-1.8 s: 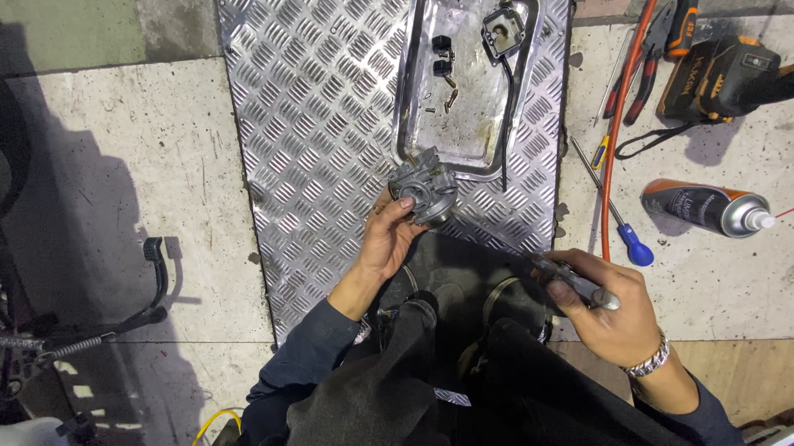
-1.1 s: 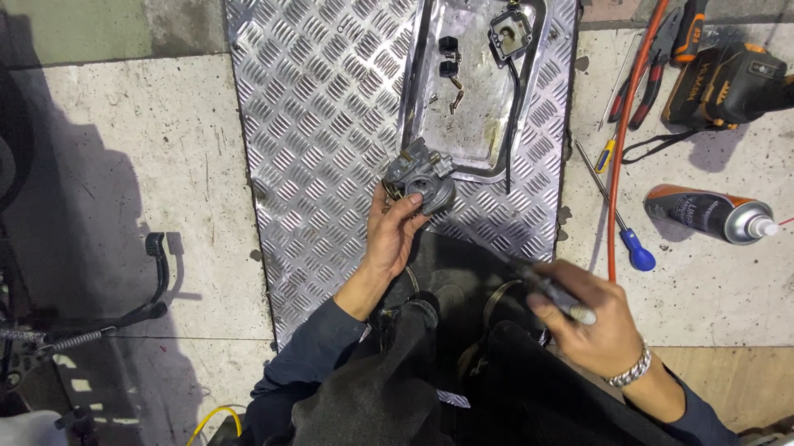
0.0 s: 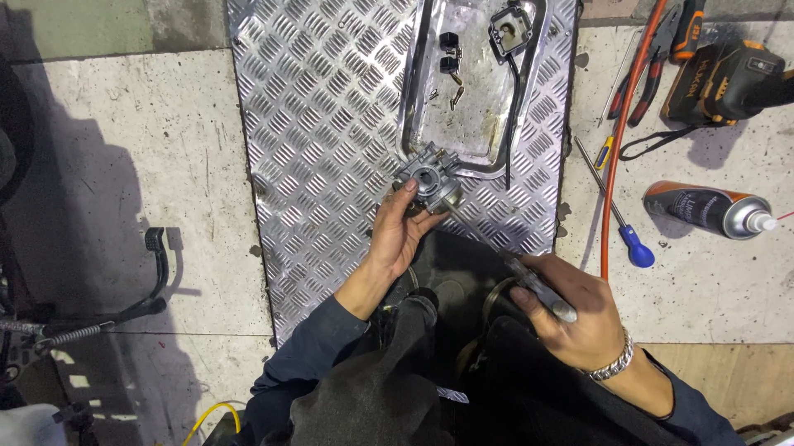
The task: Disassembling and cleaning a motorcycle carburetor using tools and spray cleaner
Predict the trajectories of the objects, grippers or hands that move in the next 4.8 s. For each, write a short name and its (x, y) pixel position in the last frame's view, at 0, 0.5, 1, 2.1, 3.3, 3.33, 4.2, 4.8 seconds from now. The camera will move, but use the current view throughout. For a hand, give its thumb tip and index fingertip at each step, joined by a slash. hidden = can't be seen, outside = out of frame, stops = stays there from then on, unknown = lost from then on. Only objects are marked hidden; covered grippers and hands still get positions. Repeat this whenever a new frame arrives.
grey metal carburetor body: (429, 178) (418, 183) (397, 206) (379, 214) (405, 194) (404, 192) (420, 190) (408, 188)
metal air blow gun with orange hose: (533, 284) (532, 292) (533, 322) (531, 311) (550, 300) (552, 298) (540, 284) (546, 286)
left hand: (412, 185)/(424, 181) (384, 187)/(440, 187) (362, 200)/(446, 183) (404, 211)/(442, 215) (380, 191)/(414, 171) (384, 193)/(406, 171) (412, 197)/(396, 174) (386, 188)/(413, 171)
right hand: (516, 289)/(522, 262) (515, 300)/(522, 270) (518, 338)/(509, 297) (516, 323)/(512, 288) (536, 309)/(531, 278) (536, 307)/(532, 277) (522, 288)/(527, 262) (529, 292)/(531, 267)

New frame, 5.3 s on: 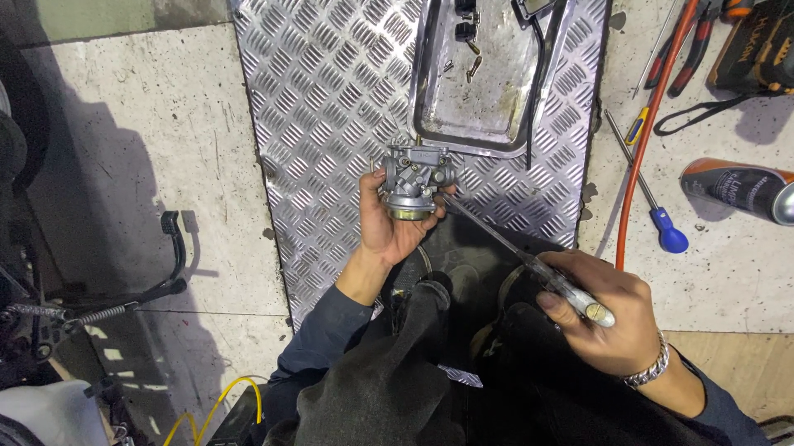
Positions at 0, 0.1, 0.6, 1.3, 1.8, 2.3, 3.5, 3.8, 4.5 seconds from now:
grey metal carburetor body: (416, 181) (417, 183) (416, 184) (433, 180) (428, 167) (433, 163) (388, 159) (366, 133) (356, 78)
metal air blow gun with orange hose: (562, 286) (562, 288) (560, 292) (557, 281) (563, 290) (571, 287) (552, 223) (545, 222) (530, 232)
left hand: (385, 171)/(439, 165) (386, 170)/(441, 167) (387, 171)/(440, 169) (425, 188)/(407, 151) (421, 182)/(396, 146) (445, 196)/(393, 145) (413, 184)/(357, 153) (393, 148)/(336, 138) (378, 98)/(329, 85)
right hand: (544, 295)/(543, 262) (543, 299)/(541, 263) (543, 301)/(541, 266) (538, 287)/(540, 258) (542, 297)/(541, 262) (556, 288)/(550, 261) (537, 231)/(560, 205) (531, 232)/(555, 210) (524, 248)/(531, 216)

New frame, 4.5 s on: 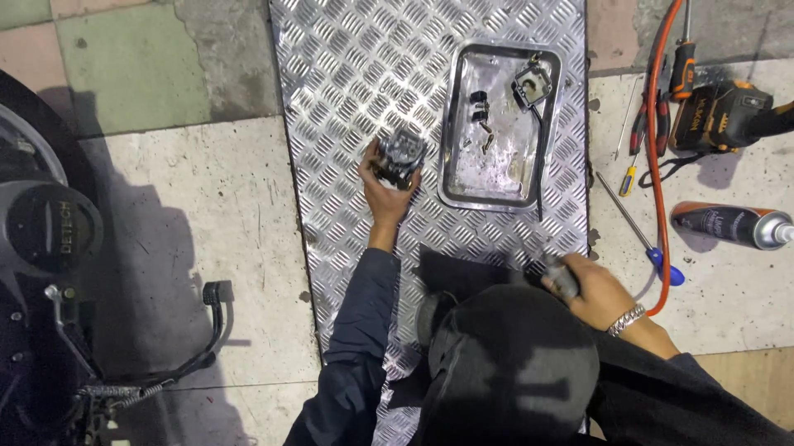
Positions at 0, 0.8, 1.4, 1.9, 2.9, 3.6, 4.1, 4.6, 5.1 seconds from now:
metal air blow gun with orange hose: (558, 275) (555, 222) (542, 228) (541, 233) (663, 231) (674, 237) (681, 232) (581, 249) (565, 239)
small brass carburetor jet: (485, 128) (485, 128) hidden hidden (580, 154) (600, 155) (601, 145) outside hidden
left hand: (421, 171)/(380, 163) (413, 221)/(384, 222) (476, 132)/(467, 116) (494, 123)/(488, 123) (586, 153)/(594, 146) (610, 149)/(614, 147) (605, 149)/(610, 135) outside unknown
right hand: (556, 289)/(556, 261) (545, 235)/(569, 199) (543, 241)/(562, 205) (545, 252)/(567, 205) (681, 222)/(666, 212) (692, 222)/(680, 217) (695, 222)/(676, 211) (583, 250)/(590, 236) (561, 287)/(583, 253)

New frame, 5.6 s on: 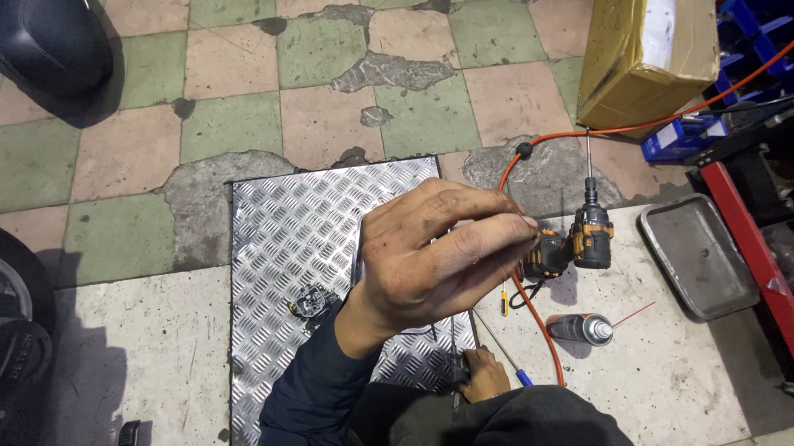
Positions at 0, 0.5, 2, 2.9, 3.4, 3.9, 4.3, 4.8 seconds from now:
orange and black carb cleaner spray can: (578, 328) (578, 328) (540, 342) (533, 331) (484, 287) stops
small brass carburetor jet: (536, 232) (492, 239) (484, 273) (469, 273) (414, 247) stops
left hand: (531, 240)/(530, 222) (490, 241)/(491, 233) (485, 276)/(484, 268) (469, 274)/(466, 268) (417, 247)/(413, 244) stops
right hand: (466, 365)/(496, 346) (563, 348)/(629, 360) (531, 355)/(555, 314) (520, 339)/(538, 297) (471, 277)/(479, 245) (466, 281)/(473, 249) stops

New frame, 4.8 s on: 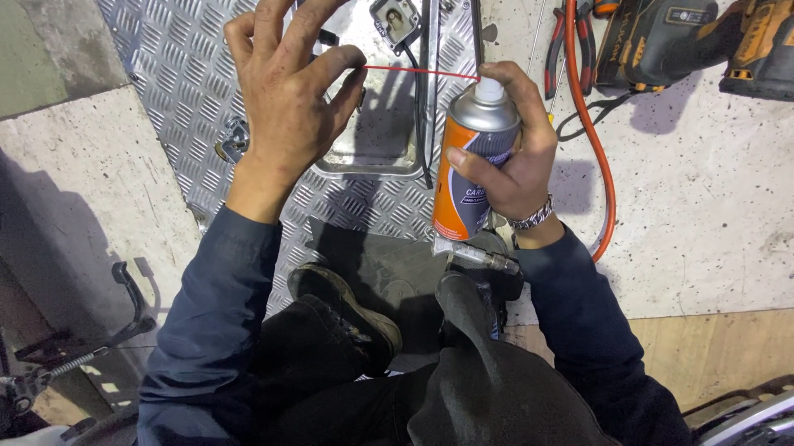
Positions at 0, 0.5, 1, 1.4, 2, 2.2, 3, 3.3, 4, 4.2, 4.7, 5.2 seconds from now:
metal air blow gun with orange hose: (459, 249) (459, 249) (459, 249) (459, 249) (459, 249) (459, 249) (449, 235) (520, 248) (537, 242) (542, 239) stops
orange and black carb cleaner spray can: (474, 161) (482, 171) (484, 166) (526, 151) (550, 180) (589, 195) (673, 176) stops
small brass carburetor jet: (362, 67) (369, 67) (368, 68) (363, 68) (391, 99) (391, 103) (406, 108) (428, 116) (449, 116) stops
left hand: (357, 56)/(350, 61) (363, 44)/(358, 60) (356, 46)/(355, 59) (354, 51)/(349, 59) (399, 103)/(391, 92) (400, 106)/(392, 94) (412, 113)/(405, 98) (434, 121)/(432, 106) (446, 120)/(453, 111) (453, 124)/(452, 105) (449, 122)/(456, 99) (446, 126)/(456, 100)
right hand: (454, 149)/(487, 71) (453, 185)/(488, 115) (458, 178)/(494, 104) (496, 158)/(586, 86) (525, 188)/(577, 155) (569, 219)/(631, 180) (453, 246)/(457, 215) (501, 262)/(496, 235) (518, 244)/(515, 235) (521, 247)/(518, 228) (517, 249)/(523, 222) (519, 242)/(520, 223)

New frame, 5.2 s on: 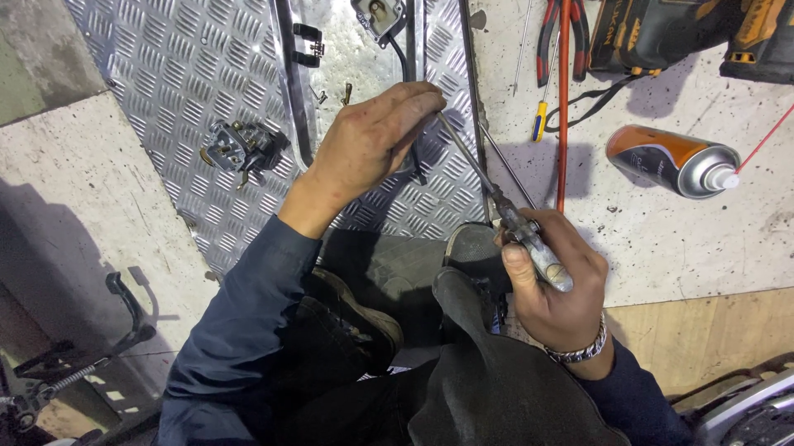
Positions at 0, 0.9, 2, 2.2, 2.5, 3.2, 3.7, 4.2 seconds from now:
metal air blow gun with orange hose: (530, 240) (522, 246) (517, 245) (516, 242) (515, 244) (464, 166) (452, 201) (444, 193)
small brass carburetor jet: (438, 113) (417, 97) (426, 108) (428, 112) (428, 115) hidden hidden hidden
left hand: (432, 124)/(440, 98) (411, 90)/(413, 95) (429, 116)/(425, 92) (430, 117)/(429, 98) (432, 120)/(431, 101) unknown
right hand: (510, 245)/(511, 224) (511, 255)/(502, 233) (506, 254)/(496, 238) (503, 252)/(500, 230) (501, 250)/(500, 226) (441, 206)/(461, 159) (434, 172)/(459, 128) (440, 182)/(479, 137)

